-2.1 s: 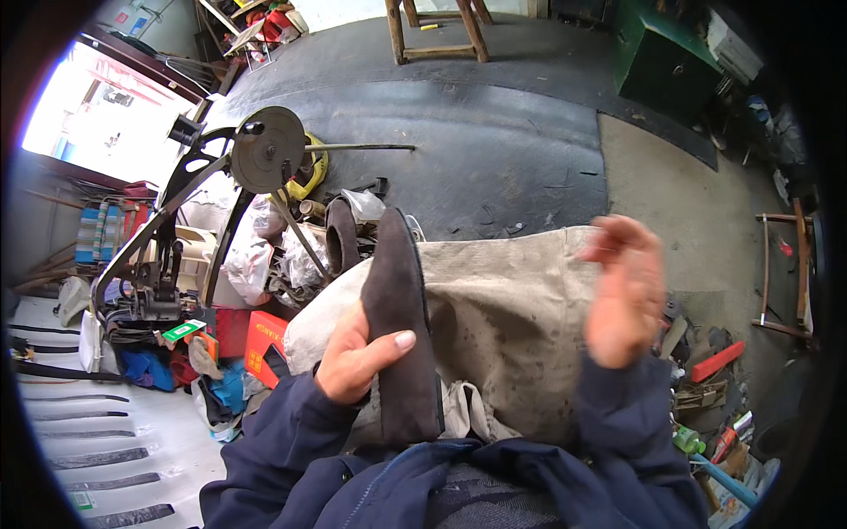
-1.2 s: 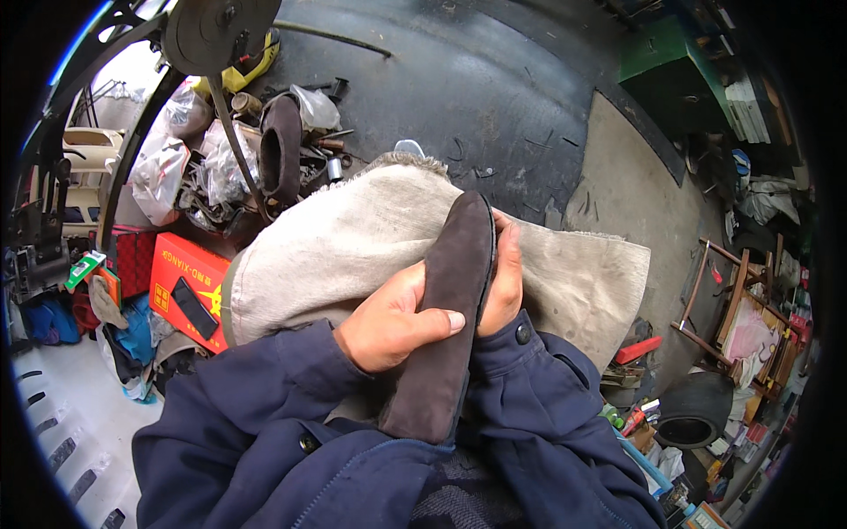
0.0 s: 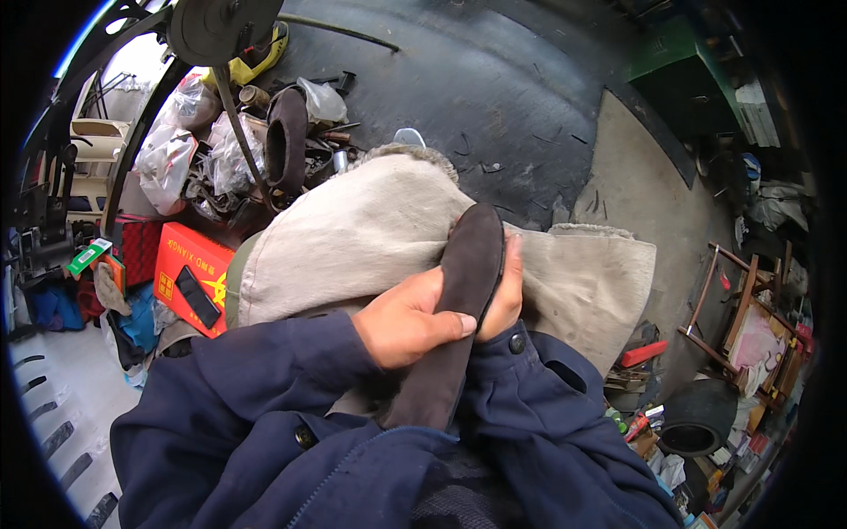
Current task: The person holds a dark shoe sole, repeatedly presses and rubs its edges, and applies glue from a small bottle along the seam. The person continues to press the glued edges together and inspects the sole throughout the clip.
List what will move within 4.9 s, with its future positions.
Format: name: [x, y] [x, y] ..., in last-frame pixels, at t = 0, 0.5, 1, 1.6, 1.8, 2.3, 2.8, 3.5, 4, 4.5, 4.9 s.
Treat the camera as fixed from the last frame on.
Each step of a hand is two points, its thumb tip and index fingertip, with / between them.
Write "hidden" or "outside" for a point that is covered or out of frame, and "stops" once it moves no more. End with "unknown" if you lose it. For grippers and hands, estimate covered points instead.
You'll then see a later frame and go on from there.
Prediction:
dark brown suede shoe: [457, 312] [456, 307] [449, 294] [445, 299] [440, 295] [436, 292] [434, 295] [447, 299] [453, 305] stops
left hand: [475, 324]/[493, 279] [470, 322]/[486, 280] [457, 320]/[476, 284] [453, 327]/[469, 292] [448, 319]/[464, 287] [446, 314]/[461, 280] [446, 317]/[461, 284] [457, 319]/[475, 284] [469, 312]/[489, 277] [467, 307]/[490, 277] [467, 302]/[487, 271]
right hand: [523, 240]/[474, 220] [525, 231]/[466, 214] [496, 232]/[483, 211] [486, 248]/[483, 219] [502, 238]/[481, 214] [504, 237]/[477, 214] [503, 237]/[471, 216] [521, 225]/[463, 213] [531, 215]/[468, 207] [533, 213]/[474, 206] [529, 209]/[481, 198]

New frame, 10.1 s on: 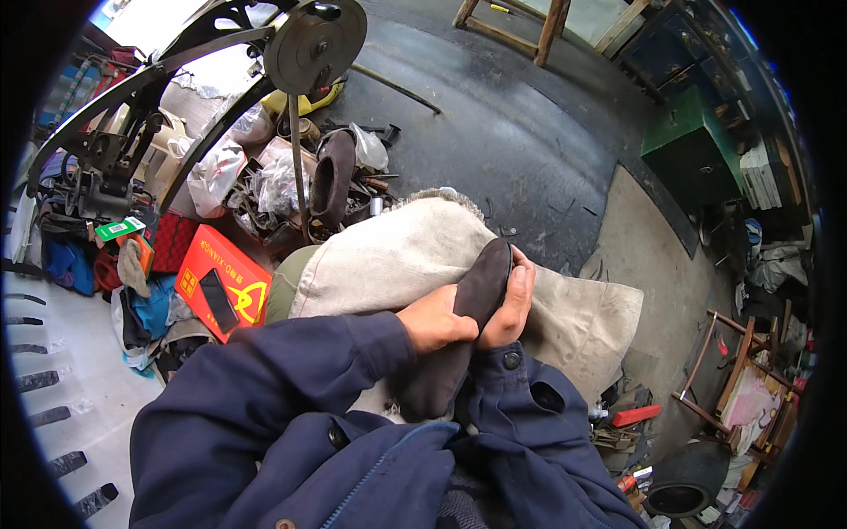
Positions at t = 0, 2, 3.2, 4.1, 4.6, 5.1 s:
dark brown suede shoe: [461, 327] [476, 328] [474, 328] [483, 319] stops
left hand: [473, 330]/[486, 316] [489, 324]/[503, 301] [483, 318]/[499, 298] [483, 340]/[505, 313] [480, 343]/[506, 322] [477, 339]/[495, 318]
right hand: [526, 269]/[508, 247] [541, 251]/[502, 239] [541, 251]/[515, 230] [501, 271]/[514, 246] [535, 255]/[498, 241] [485, 274]/[518, 253]

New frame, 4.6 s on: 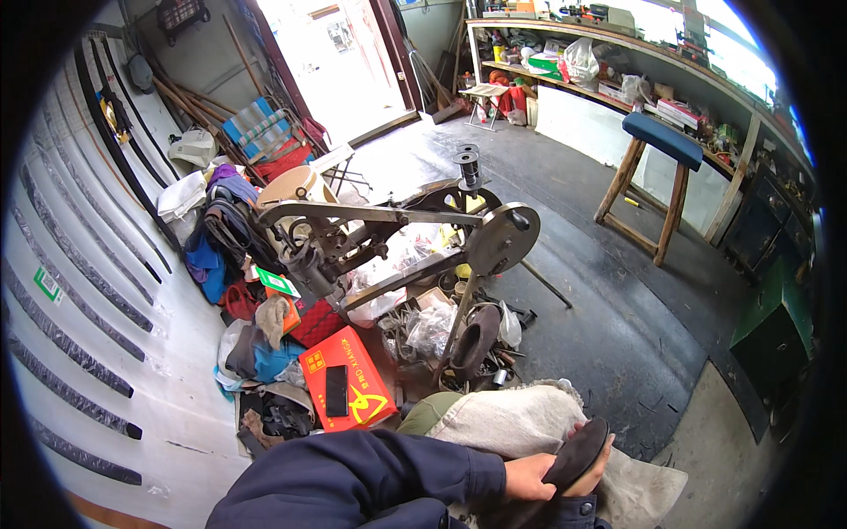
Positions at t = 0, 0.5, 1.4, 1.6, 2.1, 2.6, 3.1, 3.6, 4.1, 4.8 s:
right hand: [613, 438]/[588, 424] [570, 447]/[600, 436] [608, 447]/[586, 430] [595, 447]/[592, 433] [597, 446]/[595, 430] [579, 445]/[598, 431] [603, 446]/[586, 430] [599, 448]/[587, 430] [603, 447]/[586, 431] [606, 445]/[587, 427]

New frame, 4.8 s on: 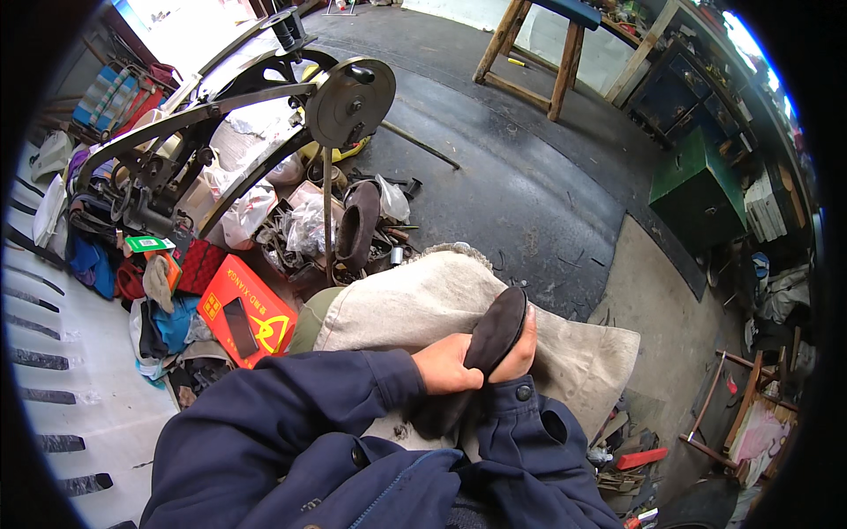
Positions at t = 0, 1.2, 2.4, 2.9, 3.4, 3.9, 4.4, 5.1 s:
left hand: [479, 378]/[495, 367] [477, 378]/[497, 363] [484, 373]/[497, 360] [484, 372]/[499, 359] [484, 371]/[503, 356] [485, 369]/[502, 353] [497, 339]/[506, 332] [494, 329]/[500, 328]
right hand: [534, 312]/[506, 295] [540, 312]/[515, 293] [548, 305]/[524, 285] [546, 303]/[523, 286] [540, 308]/[526, 283] [550, 302]/[527, 282] [552, 301]/[523, 284] [541, 294]/[515, 281]

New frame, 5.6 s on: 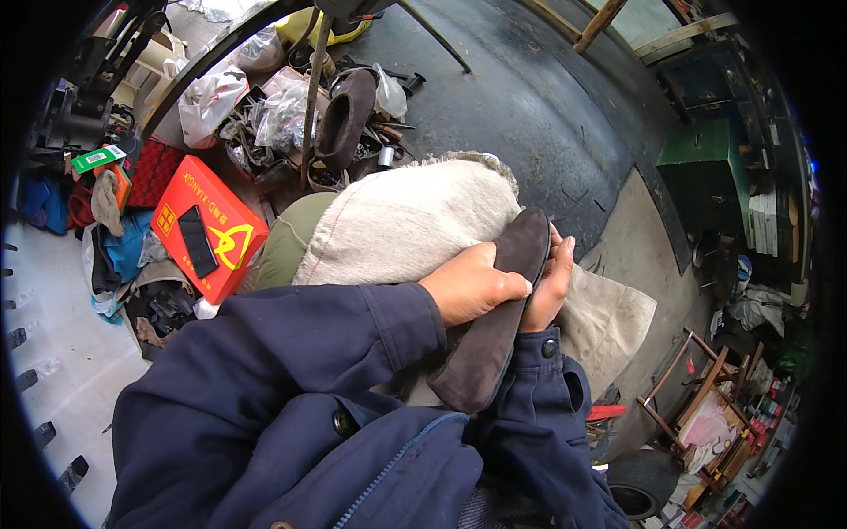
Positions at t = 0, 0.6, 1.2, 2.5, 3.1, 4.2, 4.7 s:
dark brown suede shoe: [498, 308] [493, 314] [491, 311] [491, 302] [478, 302] [469, 296] [468, 291]
left hand: [522, 284]/[519, 271] [516, 299]/[525, 280] [513, 295]/[518, 277] [485, 334]/[501, 308] [475, 328]/[491, 299] [471, 318]/[487, 284] [465, 313]/[481, 286]
right hand: [575, 241]/[538, 217] [586, 244]/[552, 217] [579, 244]/[558, 219] [569, 250]/[541, 224] [557, 246]/[533, 223] [540, 227]/[526, 212] [539, 228]/[526, 211]

